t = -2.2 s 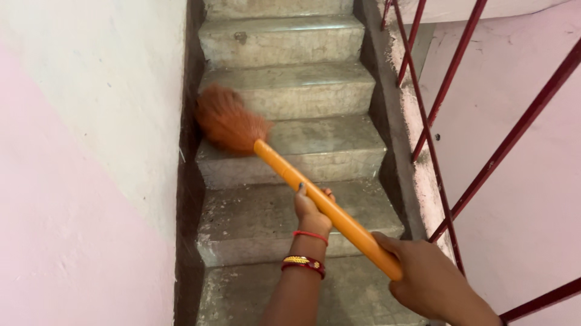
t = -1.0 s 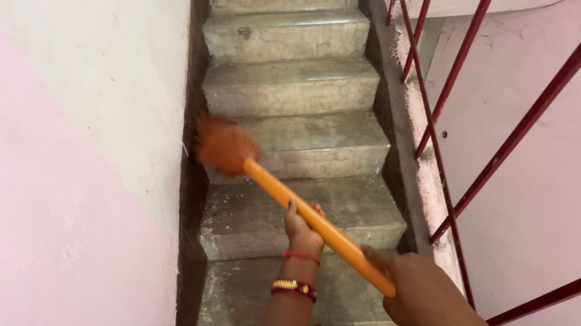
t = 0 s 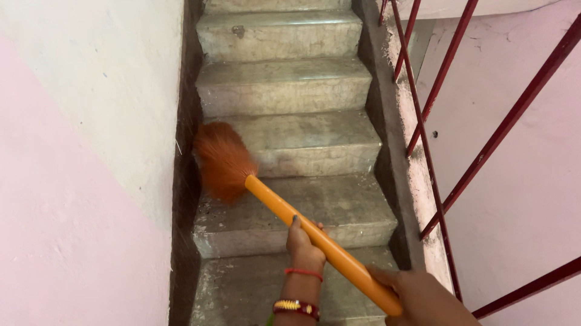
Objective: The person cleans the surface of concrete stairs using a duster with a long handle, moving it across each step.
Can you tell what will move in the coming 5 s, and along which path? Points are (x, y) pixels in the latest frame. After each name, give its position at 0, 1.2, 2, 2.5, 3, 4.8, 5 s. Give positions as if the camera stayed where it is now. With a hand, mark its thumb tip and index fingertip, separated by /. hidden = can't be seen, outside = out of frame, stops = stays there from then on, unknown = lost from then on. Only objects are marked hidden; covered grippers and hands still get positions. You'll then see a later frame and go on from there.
orange long-handled duster: (274, 203) (328, 194) (306, 183) (357, 195) (267, 197) (260, 207) (275, 178)
left hand: (295, 213)/(309, 218) (348, 226)/(348, 228) (334, 213)/(337, 216) (363, 223)/(370, 227) (278, 222)/(288, 223) (291, 226)/(295, 227) (313, 214)/(318, 215)
right hand: (393, 308)/(369, 260) (358, 323)/(352, 284) (364, 322)/(357, 285) (376, 320)/(369, 289) (322, 321)/(317, 287) unknown

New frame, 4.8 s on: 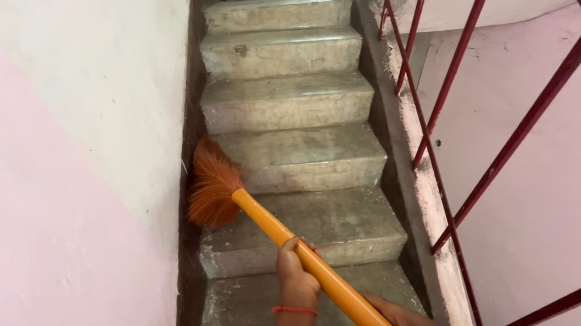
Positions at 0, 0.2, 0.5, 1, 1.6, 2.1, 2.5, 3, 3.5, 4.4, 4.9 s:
orange long-handled duster: (263, 218) (277, 189) (279, 187) (285, 194) (342, 194) (268, 192) (292, 175) (355, 193) (317, 190) (332, 168) (311, 197)
left hand: (295, 237)/(299, 238) (317, 224)/(322, 225) (308, 210)/(311, 209) (330, 224)/(332, 227) (342, 216)/(354, 220) (278, 213)/(286, 211) (306, 199)/(312, 200) (369, 215)/(366, 214) (329, 220)/(331, 223) (355, 205)/(356, 211) (333, 227)/(336, 232)

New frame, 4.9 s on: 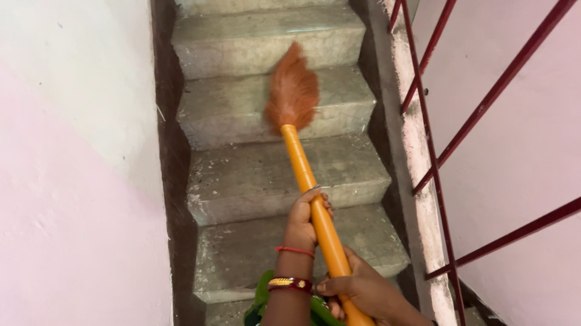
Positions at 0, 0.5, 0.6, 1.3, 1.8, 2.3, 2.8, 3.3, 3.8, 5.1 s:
orange long-handled duster: (298, 158) (240, 161) (254, 151) (312, 152) (245, 172) (306, 129) (307, 164) (246, 165) (341, 117) (292, 141)
left hand: (320, 189)/(323, 194) (276, 185)/(280, 192) (287, 179)/(291, 187) (337, 183)/(340, 190) (277, 200)/(281, 206) (332, 170)/(336, 177) (328, 199)/(333, 205) (277, 193)/(282, 199) (369, 160)/(367, 163) (322, 185)/(311, 181)
right hand: (323, 287)/(327, 252) (315, 286)/(308, 251) (322, 288)/(317, 248) (343, 281)/(352, 242) (309, 304)/(299, 259) (348, 285)/(351, 237) (337, 295)/(346, 255) (315, 293)/(307, 254) (363, 252)/(370, 218) (342, 286)/(338, 241)

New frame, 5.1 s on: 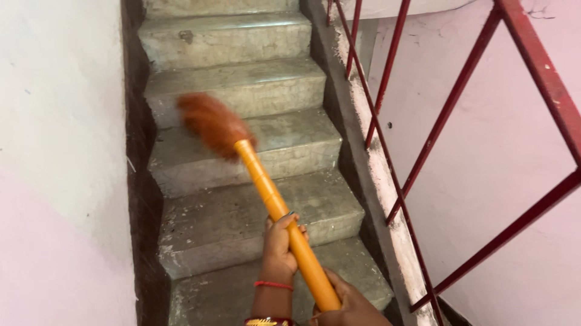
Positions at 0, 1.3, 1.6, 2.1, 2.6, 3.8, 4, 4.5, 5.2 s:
orange long-handled duster: (259, 174) (224, 194) (261, 162) (316, 179) (243, 202) (290, 195) (271, 197) (234, 194) (293, 185)
left hand: (292, 215)/(281, 212) (242, 228)/(253, 227) (277, 205)/(283, 203) (324, 211)/(332, 216) (260, 231)/(272, 233) (303, 227)/(310, 230) (285, 231)/(295, 233) (257, 230)/(261, 230) (309, 217)/(315, 219)
right hand: (314, 320)/(310, 272) (279, 325)/(277, 280) (306, 321)/(307, 263) (334, 311)/(345, 269) outside/(288, 279) (320, 323)/(324, 277) (307, 317)/(308, 280) outside/(295, 277) (328, 315)/(332, 270)

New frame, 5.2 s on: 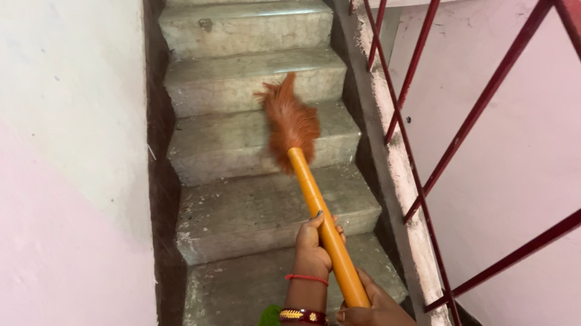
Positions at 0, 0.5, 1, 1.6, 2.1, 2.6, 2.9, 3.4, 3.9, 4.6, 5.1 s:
orange long-handled duster: (307, 179) (240, 184) (314, 153) (254, 193) (264, 169) (319, 167) (280, 187) (247, 167) (259, 195) (234, 205) (230, 205)
left hand: (322, 212)/(328, 214) (267, 219)/(274, 219) (328, 194)/(334, 194) (277, 219)/(285, 223) (288, 204)/(298, 209) (338, 203)/(342, 207) (296, 214)/(307, 219) (280, 204)/(286, 208) (283, 217)/(289, 219) (264, 228)/(268, 229) (261, 226)/(267, 226)
right hand: (340, 311)/(345, 266) outside/(300, 273) (337, 310)/(347, 253) outside/(301, 271) (324, 323)/(320, 263) (351, 314)/(357, 260) (322, 321)/(317, 266) (320, 325)/(310, 263) (323, 315)/(313, 269) (314, 325)/(299, 279) (309, 324)/(298, 279)

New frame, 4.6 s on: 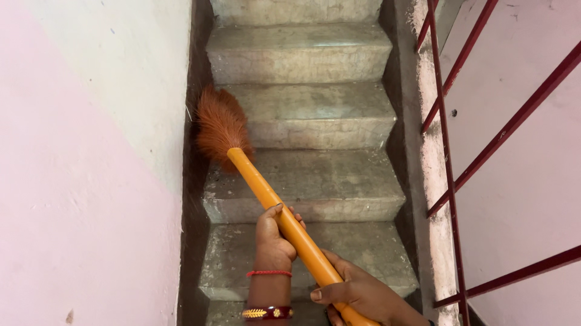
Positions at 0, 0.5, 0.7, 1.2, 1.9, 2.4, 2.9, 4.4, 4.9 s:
orange long-handled duster: (254, 178) (251, 178) (249, 179) (253, 179) (277, 194) (278, 130) (360, 128) (362, 149) (300, 161)
left hand: (280, 205)/(285, 207) (278, 202)/(283, 204) (278, 204)/(283, 206) (291, 208)/(293, 209) (325, 235)/(327, 239) (325, 186)/(324, 189) (373, 155)/(372, 157) (378, 174)/(377, 176) (316, 185)/(317, 188)
right hand: (316, 299)/(308, 257) (311, 298)/(307, 256) (307, 299)/(303, 258) (313, 291)/(312, 258) (376, 325)/(378, 287) (343, 297)/(357, 262) (359, 200)/(368, 192) (355, 238)/(362, 224) (298, 269)/(308, 239)

